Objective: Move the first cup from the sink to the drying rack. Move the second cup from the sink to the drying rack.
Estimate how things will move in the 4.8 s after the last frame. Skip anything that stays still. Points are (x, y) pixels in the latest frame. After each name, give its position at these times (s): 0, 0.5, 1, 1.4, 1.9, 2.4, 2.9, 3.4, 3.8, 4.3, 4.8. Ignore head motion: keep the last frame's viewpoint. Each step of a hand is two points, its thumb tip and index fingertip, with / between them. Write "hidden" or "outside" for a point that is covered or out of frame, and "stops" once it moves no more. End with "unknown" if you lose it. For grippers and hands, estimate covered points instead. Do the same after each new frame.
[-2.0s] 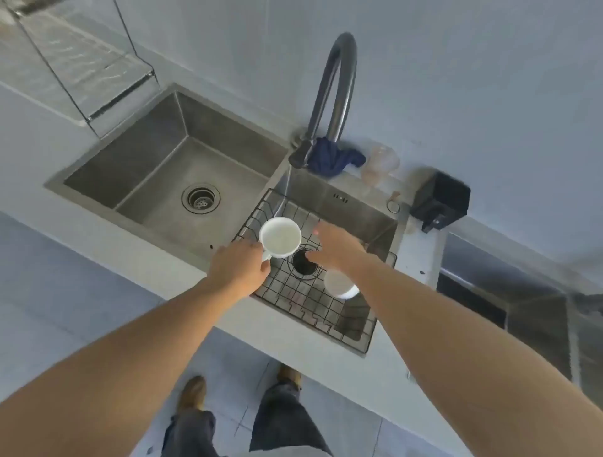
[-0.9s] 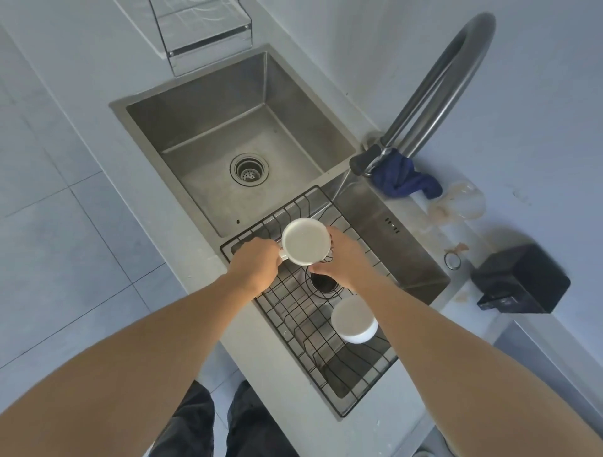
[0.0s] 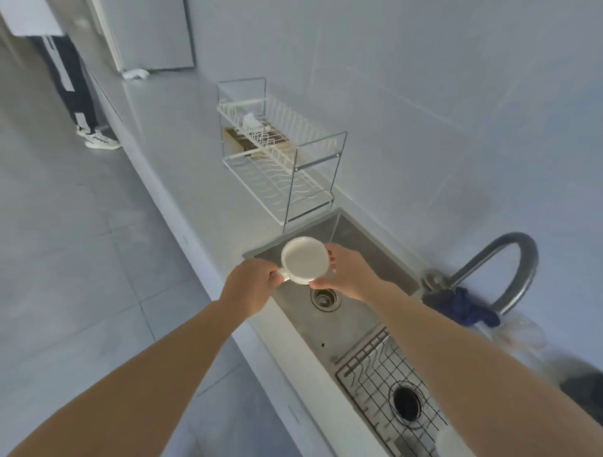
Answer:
white cup with handle: (305, 260) (224, 195) (236, 166) (246, 154) (258, 154) stops
left hand: (277, 274)/(270, 286) (192, 199)/(183, 209) (211, 165)/(202, 169) (226, 153)/(219, 157) (240, 153)/(237, 158) (241, 155)/(236, 160) (230, 181)/(235, 172) (262, 278)/(283, 253) (328, 391)/(355, 349) (434, 445)/(448, 404) (436, 409)/(476, 420)
right hand: (312, 288)/(315, 253) (222, 214)/(234, 188) (234, 182)/(244, 163) (244, 168)/(249, 147) (257, 164)/(264, 149) (262, 169)/(271, 158) (245, 189)/(270, 180) (285, 314)/(325, 308) (352, 443)/(410, 450) outside outside

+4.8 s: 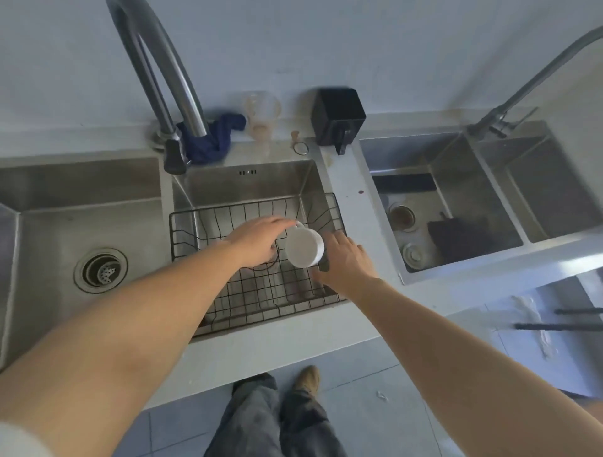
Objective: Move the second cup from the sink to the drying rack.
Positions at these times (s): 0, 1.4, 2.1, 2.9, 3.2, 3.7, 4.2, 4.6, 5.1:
white cup with handle: (304, 247) (286, 241) outside outside outside outside outside outside outside
left hand: (271, 248)/(295, 221) (260, 237)/(256, 236) outside outside outside outside outside outside outside
right hand: (312, 274)/(322, 239) (293, 272)/(291, 220) outside outside outside outside outside outside outside

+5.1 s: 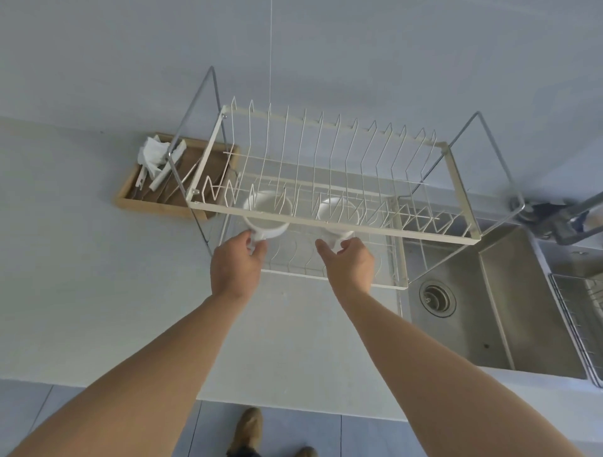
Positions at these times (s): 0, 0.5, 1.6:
white cup with handle: (267, 214) (273, 211) (279, 208)
left hand: (261, 239)/(258, 244) (272, 239)/(265, 257) (277, 235)/(271, 247)
right hand: (321, 241)/(341, 247) (349, 251)/(349, 262) (346, 250)/(346, 262)

